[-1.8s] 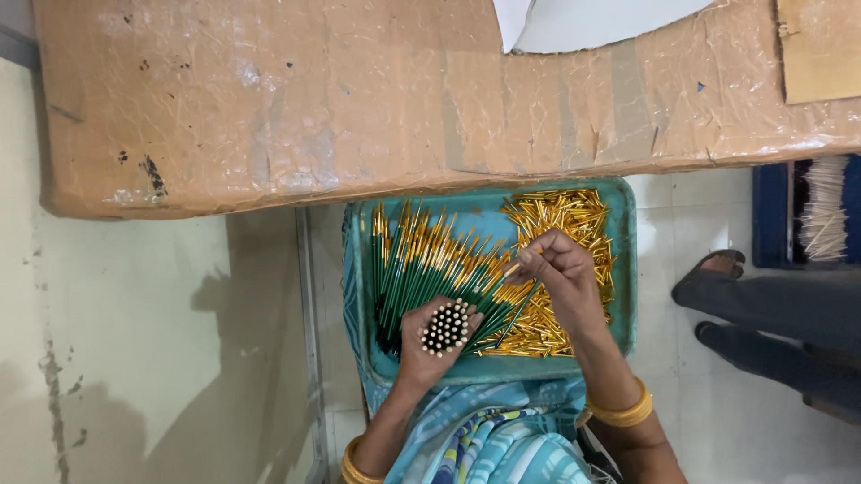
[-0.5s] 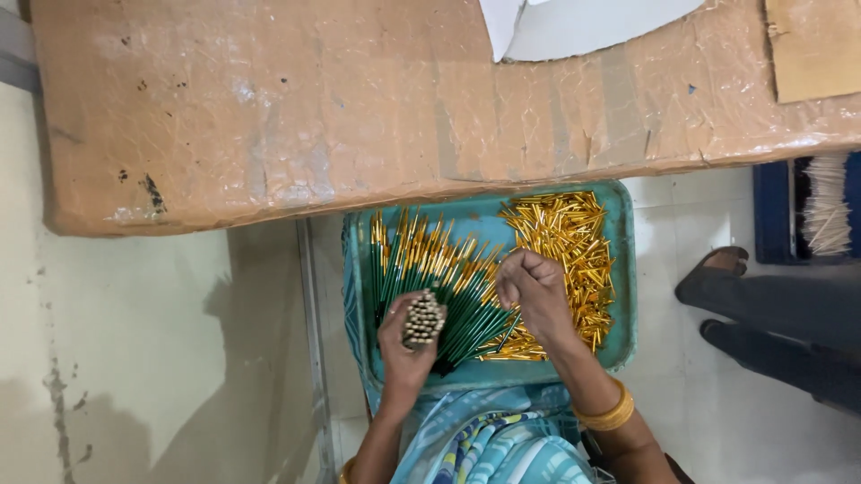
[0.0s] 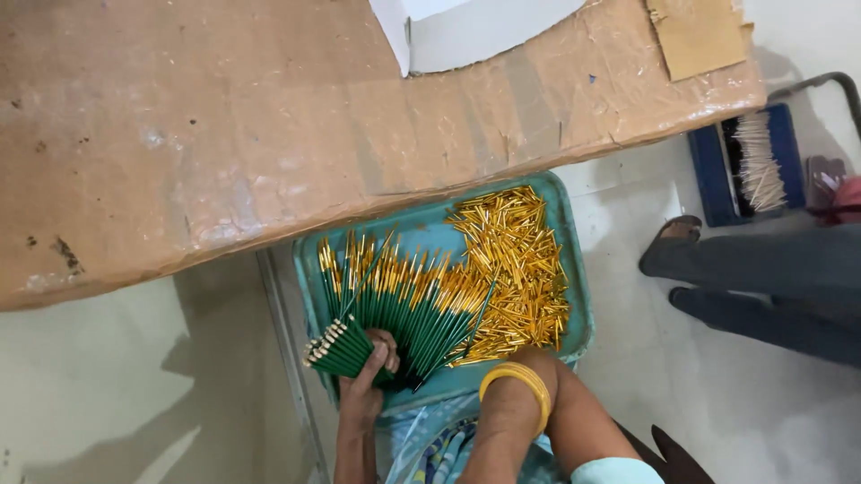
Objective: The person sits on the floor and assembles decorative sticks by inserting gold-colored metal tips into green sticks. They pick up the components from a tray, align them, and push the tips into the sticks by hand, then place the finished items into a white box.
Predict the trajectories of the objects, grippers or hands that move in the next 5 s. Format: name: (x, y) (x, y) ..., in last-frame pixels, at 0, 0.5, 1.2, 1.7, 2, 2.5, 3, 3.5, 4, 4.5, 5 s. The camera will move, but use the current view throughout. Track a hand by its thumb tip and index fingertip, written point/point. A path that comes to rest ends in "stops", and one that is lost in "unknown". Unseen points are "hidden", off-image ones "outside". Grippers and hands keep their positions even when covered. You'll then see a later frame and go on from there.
bundle of green sticks: (347, 351) (351, 348) (363, 348) (372, 344) (374, 344) (395, 358) (374, 356) (374, 342) (390, 346) (379, 357) (379, 335)
left hand: (382, 349)/(381, 344) (388, 349)/(386, 346) (388, 350)/(384, 334) (404, 347)/(406, 340) (411, 348)/(414, 340) (404, 364)/(389, 340) (398, 357)/(397, 350) (411, 344)/(410, 332) (428, 349)/(426, 340) (403, 359)/(396, 352) (413, 341)/(413, 331)

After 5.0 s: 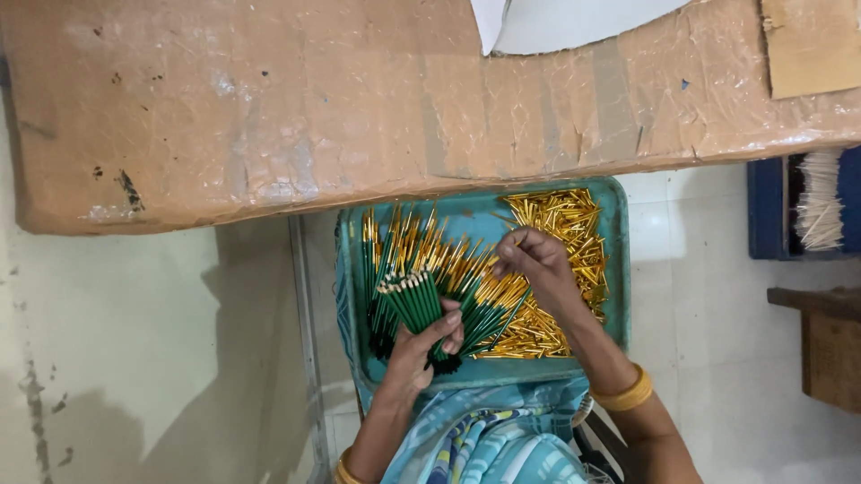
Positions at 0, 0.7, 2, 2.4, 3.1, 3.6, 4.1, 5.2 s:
bundle of green sticks: (418, 305) (452, 344) (425, 322) (412, 331) (422, 311) (429, 327) (417, 315) (432, 314)
left hand: (453, 318)/(453, 308) (443, 356)/(444, 324) (456, 330)/(453, 318) (432, 340)/(423, 327) (454, 323)/(458, 313) (438, 333)/(431, 316) (439, 326)/(429, 308) (466, 327)/(468, 320)
right hand: (506, 248)/(503, 249) (503, 270)/(498, 276) (491, 270)/(492, 275) (506, 238)/(501, 228) (505, 258)/(500, 264) (503, 239)/(503, 235) (518, 233)/(512, 218) (516, 267)/(512, 273)

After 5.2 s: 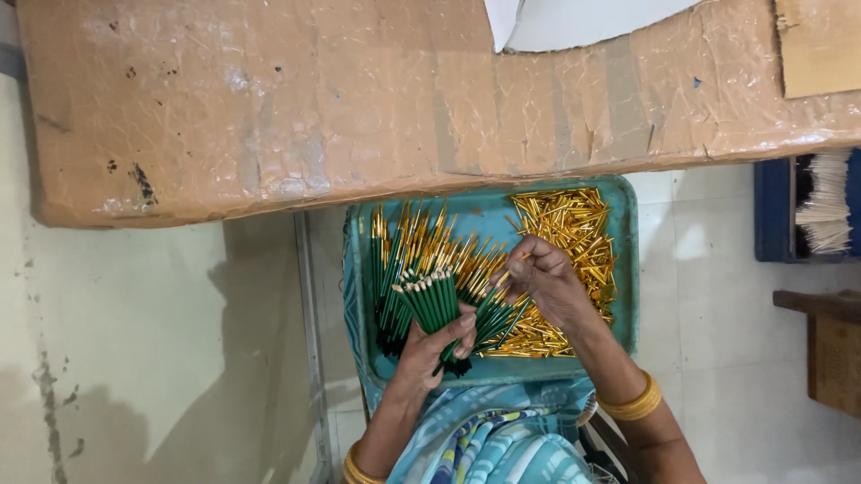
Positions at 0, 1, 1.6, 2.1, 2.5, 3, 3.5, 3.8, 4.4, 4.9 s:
bundle of green sticks: (433, 305) (406, 324) (406, 315) (426, 311) (434, 324) (414, 303) (420, 302) (428, 304) (416, 318) (404, 312)
left hand: (467, 319)/(470, 311) (429, 332)/(430, 320) (437, 327)/(437, 313) (458, 326)/(460, 317) (445, 328)/(436, 318) (444, 316)/(448, 300) (451, 315)/(458, 301) (462, 317)/(466, 306) (439, 330)/(434, 319) (438, 320)/(436, 310)
right hand: (518, 259)/(515, 265) (519, 233)/(515, 217) (505, 235)/(504, 229) (507, 262)/(506, 267) (500, 249)/(498, 249) (513, 219)/(514, 213) (513, 248)/(499, 252) (508, 257)/(503, 262) (503, 218)/(501, 211) (513, 217)/(509, 201)

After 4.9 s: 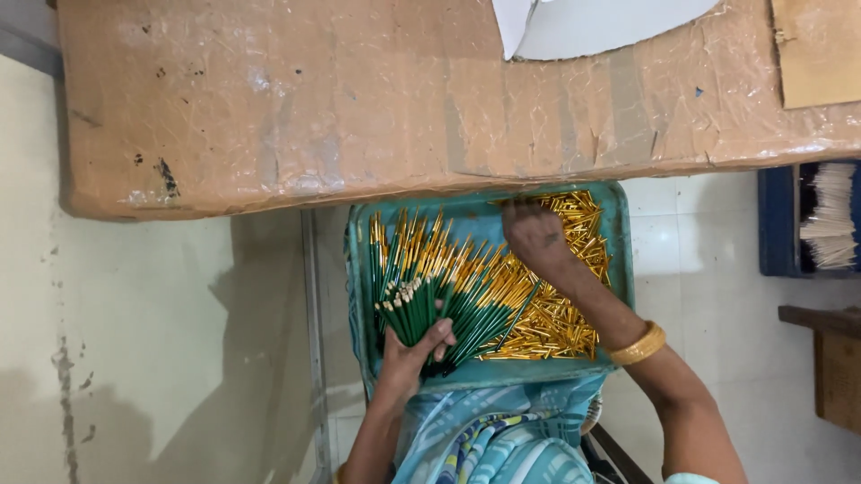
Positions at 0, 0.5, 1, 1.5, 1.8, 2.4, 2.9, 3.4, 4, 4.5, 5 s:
bundle of green sticks: (410, 313) (435, 310) (457, 332) (406, 327) (417, 314) (424, 314) (416, 327) (424, 311) (429, 314) (426, 330) (409, 322)
gold metal tip: hidden (480, 223) (480, 223) (485, 249) (489, 265) (494, 286) hidden hidden hidden hidden hidden
left hand: (444, 321)/(442, 312) (468, 325)/(471, 314) (465, 339)/(464, 320) (430, 335)/(431, 324) (451, 326)/(450, 312) (462, 326)/(463, 316) (437, 330)/(427, 316) (459, 324)/(462, 309) (467, 327)/(468, 317) (440, 342)/(433, 321) (437, 332)/(438, 314)
right hand: (517, 224)/(513, 209) (515, 264)/(509, 268) (500, 276)/(498, 284) (483, 231)/(479, 219) (495, 253)/(492, 254) (502, 269)/(501, 274) (495, 225)/(495, 217) (505, 258)/(499, 263) (506, 272)/(504, 279) (499, 248)/(493, 240) (492, 246)/(492, 242)

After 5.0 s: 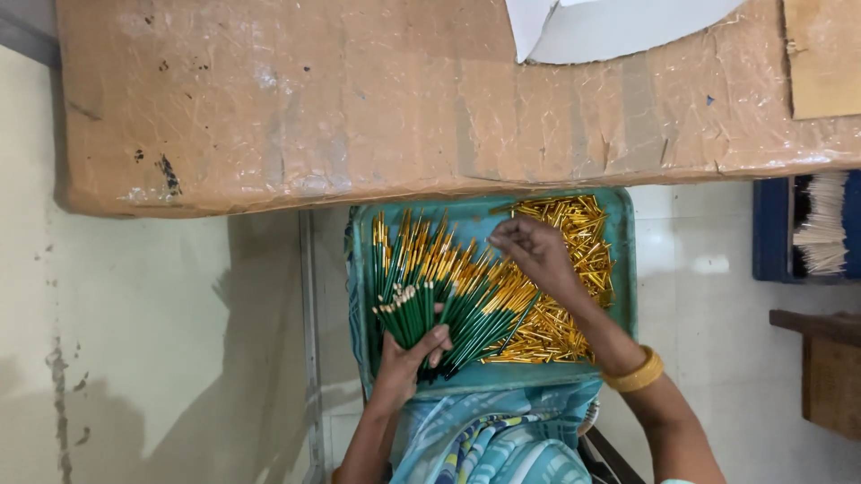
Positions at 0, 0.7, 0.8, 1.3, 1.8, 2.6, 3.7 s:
bundle of green sticks: (410, 316) (430, 310) (429, 312) (426, 327) (419, 307) (437, 308) (428, 309)
left hand: (439, 327)/(440, 309) (463, 323)/(466, 311) (465, 323)/(467, 311) (439, 337)/(431, 320) (450, 319)/(450, 300) (469, 322)/(473, 313) (452, 317)/(455, 302)
right hand: (496, 241)/(496, 237) (510, 265)/(506, 268) (507, 271)/(504, 274) (508, 227)/(508, 219) (512, 232)/(507, 226) (517, 265)/(517, 272) (508, 241)/(501, 226)

